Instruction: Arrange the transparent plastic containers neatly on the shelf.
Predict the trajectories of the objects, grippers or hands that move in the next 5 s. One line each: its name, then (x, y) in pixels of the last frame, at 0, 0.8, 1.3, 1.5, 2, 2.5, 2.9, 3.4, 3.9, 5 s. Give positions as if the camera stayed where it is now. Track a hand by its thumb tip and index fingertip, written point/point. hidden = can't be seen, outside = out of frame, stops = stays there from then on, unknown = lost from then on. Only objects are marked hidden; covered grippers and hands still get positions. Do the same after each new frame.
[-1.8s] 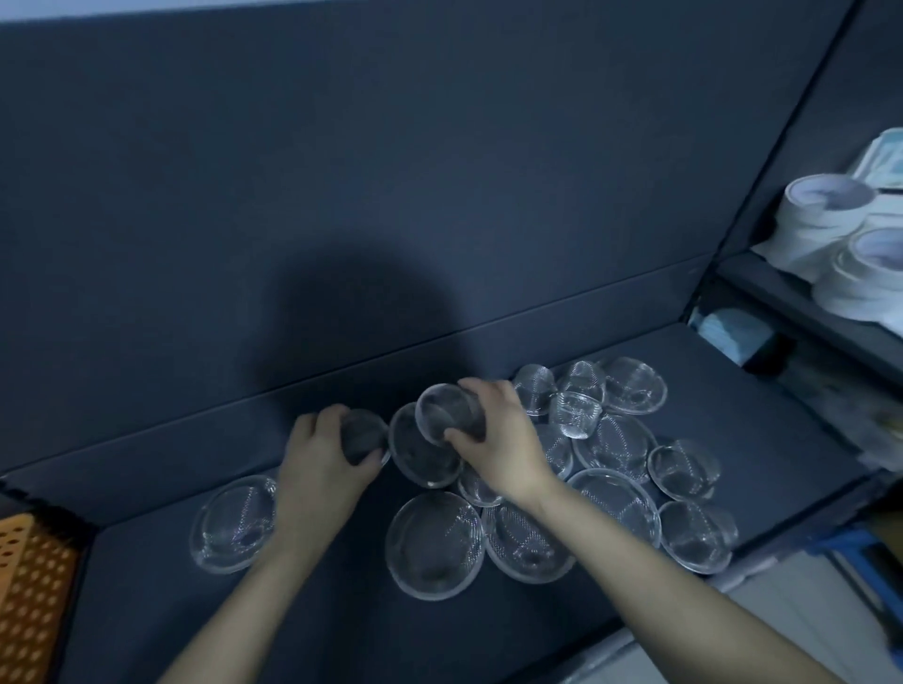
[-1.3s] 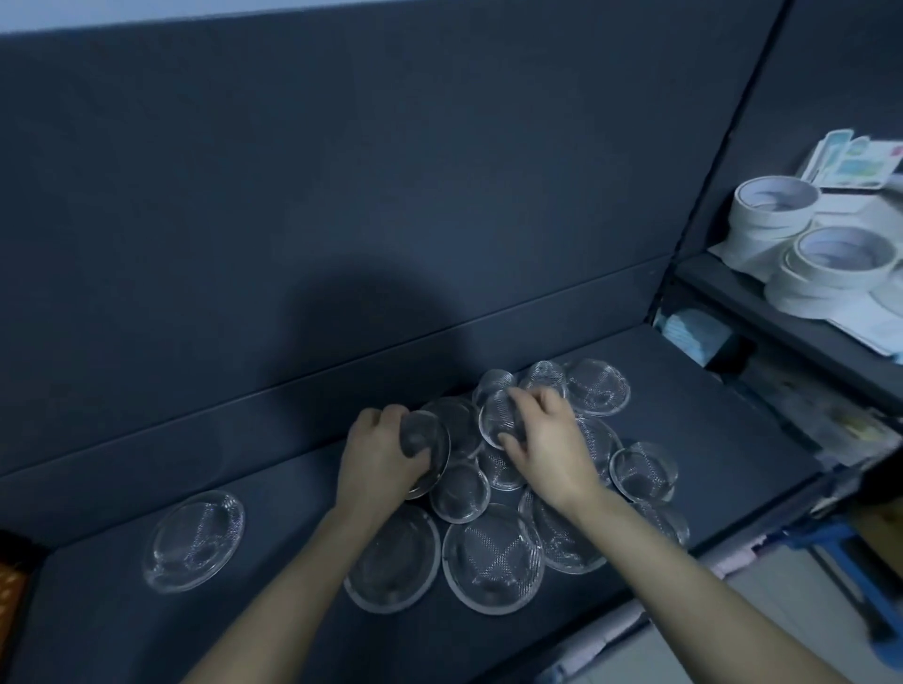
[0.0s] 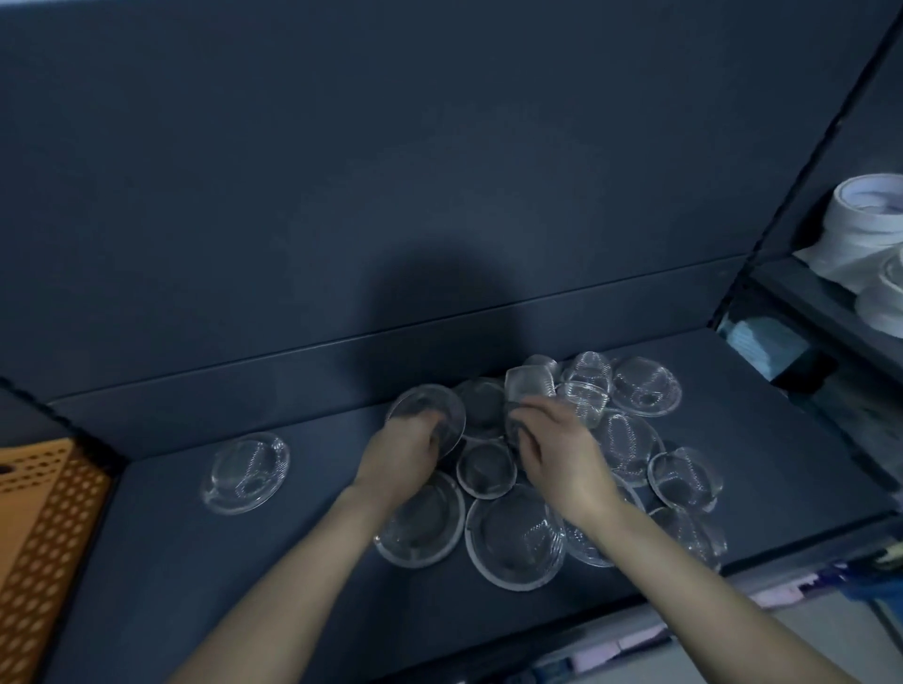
wide clear plastic dish: (426, 420) (353, 435) (347, 450) (346, 449) (298, 457) stops
wide clear plastic dish: (419, 519) (414, 519) (402, 509) (403, 510) (393, 480) (372, 444) stops
wide clear plastic dish: (419, 516) (413, 515) (400, 500) (402, 500) (391, 474) (371, 422) (342, 474) (255, 556) (253, 559) (216, 564)
wide clear plastic dish: (516, 536) (516, 536) (516, 536) (516, 536) (516, 536) (516, 536) (516, 536) (516, 536) (516, 536) (349, 551)
left hand: (432, 435)/(442, 420) (322, 438)/(331, 438) (331, 467)/(334, 424) (345, 476)/(345, 424) (294, 480)/(289, 430) (289, 485)/(286, 434) (248, 495)/(246, 449) (147, 578)/(168, 538) (252, 574)/(236, 502) (224, 581)/(207, 519)
right hand: (527, 437)/(512, 421) (391, 531)/(390, 473) (380, 516)/(372, 466) (382, 509)/(382, 459) (371, 491)/(367, 447) (350, 432)/(359, 392) (320, 493)/(322, 445) (227, 590)/(232, 528) (351, 530)/(355, 498) (316, 562)/(332, 506)

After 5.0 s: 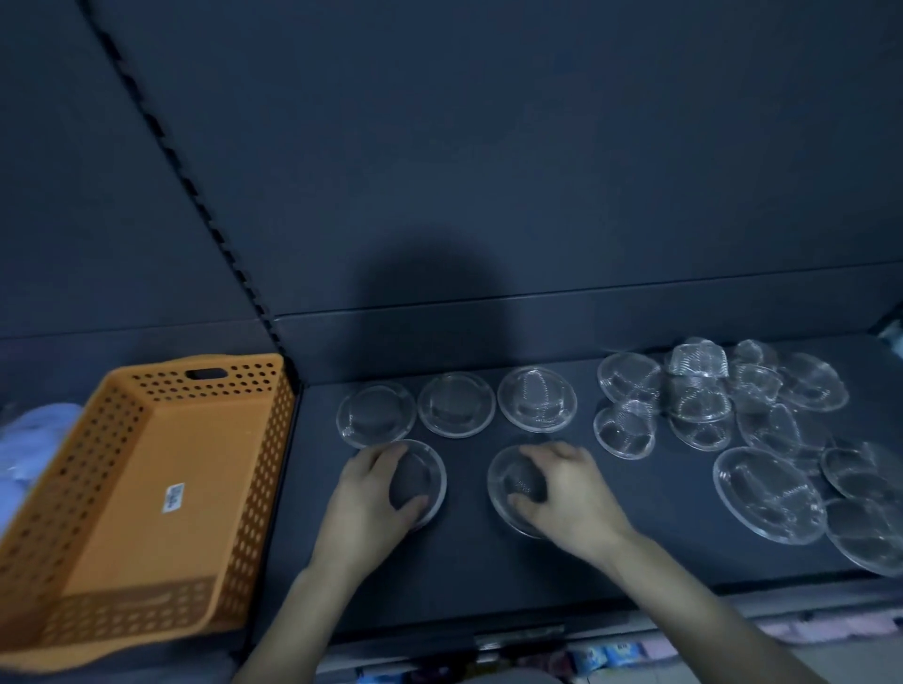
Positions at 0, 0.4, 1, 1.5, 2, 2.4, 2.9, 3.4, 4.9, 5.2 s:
wide clear plastic dish: (405, 482) (374, 482) (370, 479) stops
wide clear plastic dish: (532, 489) (478, 472) (471, 464) stops
wide clear plastic dish: (769, 495) (769, 495) (769, 495) (769, 495) (764, 490) (766, 485) (774, 464) (727, 470) (558, 456) (560, 459)
wide clear plastic dish: (631, 379) (631, 379) (631, 379) (631, 379) (631, 379) (638, 380) (640, 370) (611, 368) (401, 483) (365, 547)
left hand: (423, 496)/(405, 441) (393, 489)/(376, 436) (389, 489)/(372, 436) (483, 464)/(482, 424) (644, 405)/(635, 374) (668, 410)/(651, 370) (658, 384)/(657, 343) (628, 389)/(610, 334) (416, 507)/(393, 439) (381, 569)/(364, 494)
right hand: (511, 493)/(516, 447) (457, 481)/(456, 431) (445, 473)/(451, 429) (599, 446)/(597, 418) (739, 466)/(751, 431) (747, 486)/(745, 445) (757, 460)/(748, 428) (708, 467)/(703, 427) (536, 462)/(536, 427) (523, 476)/(520, 462)

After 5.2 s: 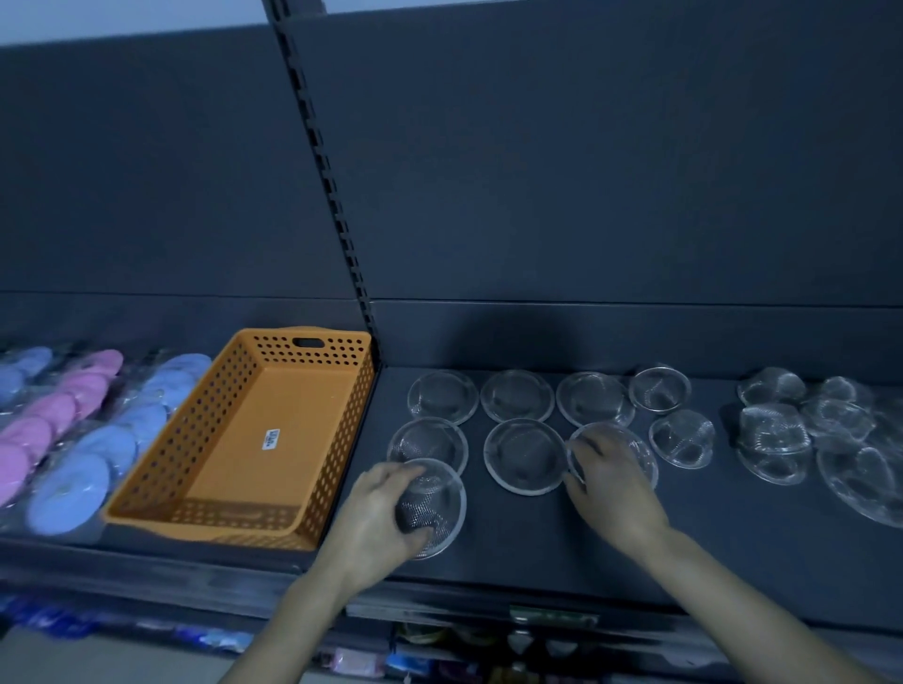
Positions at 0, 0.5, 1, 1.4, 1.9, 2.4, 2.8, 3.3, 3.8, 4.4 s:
wide clear plastic dish: (420, 508) (412, 525) (407, 516) stops
wide clear plastic dish: outside outside outside outside outside outside outside outside outside (623, 454)
wide clear plastic dish: (866, 477) (866, 477) (866, 477) (866, 477) (863, 481) (875, 463) outside outside outside (736, 462)
small clear plastic cup: (773, 429) (773, 429) (773, 429) (773, 429) (771, 430) (822, 411) hidden hidden hidden (779, 433)
left hand: (433, 525)/(426, 459) (424, 543)/(421, 474) (478, 508)/(476, 456) (642, 494)/(639, 450) (814, 455)/(803, 410) (865, 393)/(845, 378) outside outside outside (649, 485)/(614, 407)
right hand: (574, 471)/(572, 458) (557, 495)/(555, 478) (593, 508)/(587, 480) (755, 511)/(751, 479) (885, 492)/(888, 456) outside outside outside outside (742, 485)/(766, 432)

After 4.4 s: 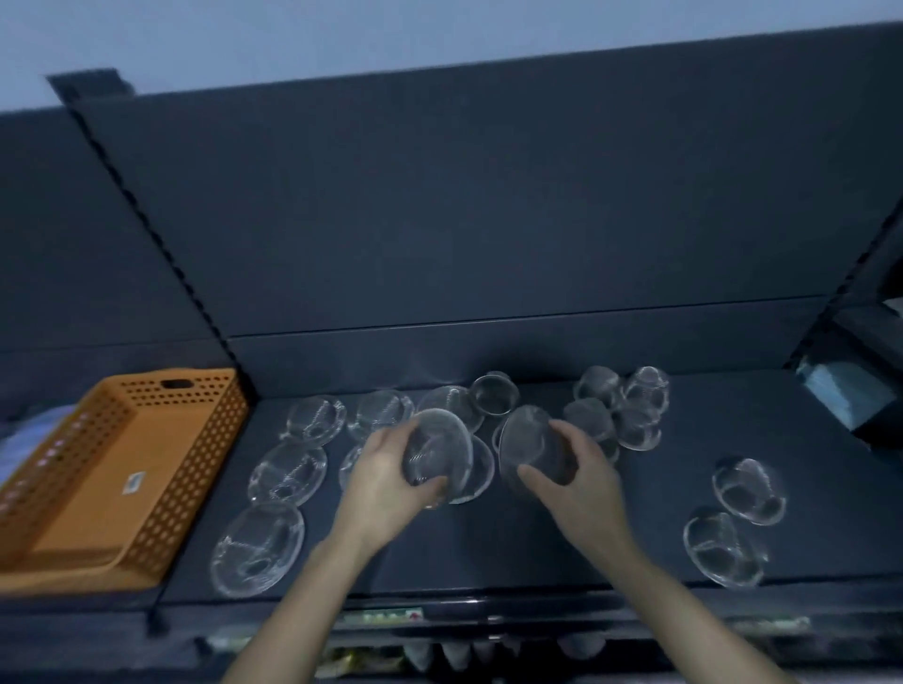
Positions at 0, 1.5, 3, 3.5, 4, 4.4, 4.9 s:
wide clear plastic dish: (436, 456) (353, 538) (372, 523) stops
wide clear plastic dish: (535, 451) (458, 533) (485, 517) stops
small clear plastic cup: (494, 394) (494, 394) (545, 395) stops
small clear plastic cup: (519, 440) (519, 440) (519, 440) (519, 440) (519, 440) (537, 441) (551, 434)
small clear plastic cup: (587, 423) (587, 423) (657, 405) (623, 400) (645, 408) (624, 421) (642, 422)
left hand: (447, 480)/(423, 414) (402, 513)/(393, 465) (562, 409)/(548, 396) (565, 401)/(536, 378) (557, 418)/(529, 397) (555, 445)/(537, 410) (570, 445)/(548, 405)
right hand: (519, 470)/(544, 421) (475, 511)/(488, 475) (636, 415)/(639, 388) (600, 411)/(608, 386) (619, 419)/(631, 402) (600, 433)/(609, 405) (620, 435)/(625, 416)

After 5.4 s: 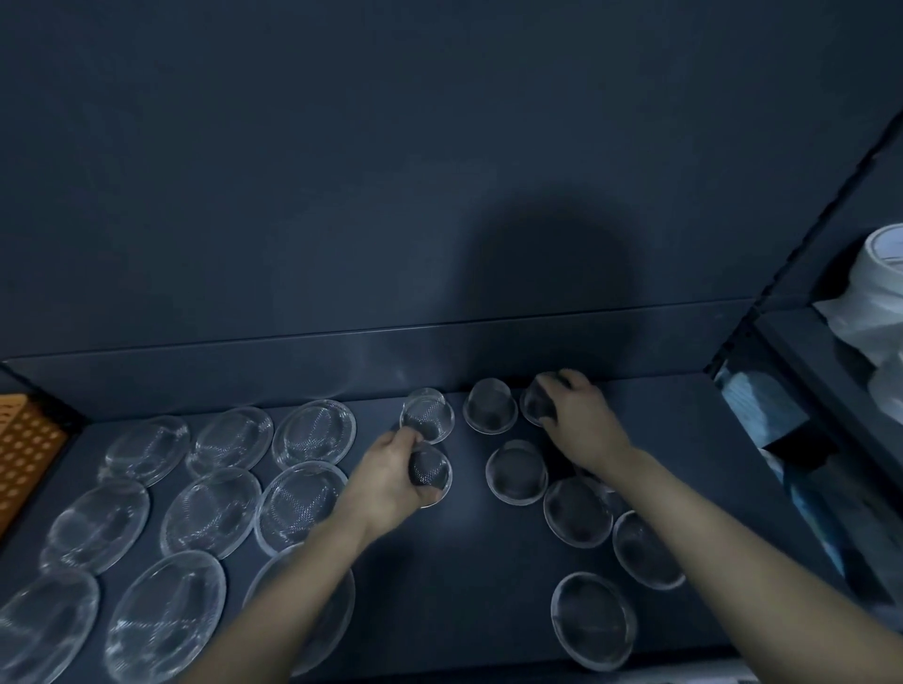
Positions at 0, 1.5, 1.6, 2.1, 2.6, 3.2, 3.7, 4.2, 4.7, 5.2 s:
small clear plastic cup: (578, 511) (581, 511) (581, 512) (525, 476) (455, 481) (425, 546) stops
small clear plastic cup: hidden (607, 442) (612, 445) (587, 452) (574, 448) (569, 462) stops
clear plastic bowl: (593, 621) (593, 621) (593, 621) (593, 621) (593, 621) (593, 621) (593, 621) (593, 621) (597, 626) (535, 551)
clear plastic bowl: (650, 547) (650, 547) (650, 547) (650, 547) (650, 547) (650, 547) (650, 547) (650, 547) (649, 547) (614, 540)
left hand: (442, 490)/(425, 444) (560, 512)/(599, 471) (567, 525)/(603, 482) (538, 503)/(533, 436) (464, 504)/(457, 444) (433, 573)/(435, 497) (440, 570)/(424, 496) (442, 560)/(428, 491) (611, 669)/(621, 589) (549, 571)/(541, 511)
right hand: (548, 416)/(542, 379) (612, 454)/(629, 413) (619, 456)/(637, 415) (588, 462)/(600, 429) (568, 454)/(581, 425) (564, 470)/(569, 428) (533, 402)/(558, 380) (561, 407)/(579, 378) (632, 546)/(634, 484) (605, 550)/(632, 485)

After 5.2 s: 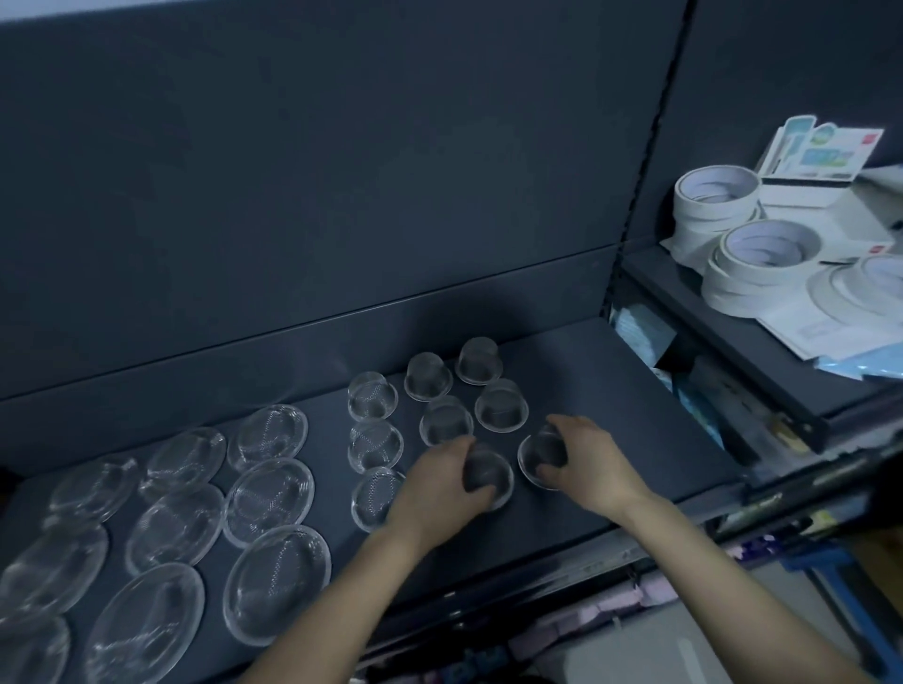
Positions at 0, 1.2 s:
clear plastic bowl: (481, 478) (459, 480)
clear plastic bowl: (546, 458) (525, 449)
left hand: (493, 487)/(480, 444) (396, 499)/(381, 455)
right hand: (536, 463)/(550, 408) (481, 495)/(471, 451)

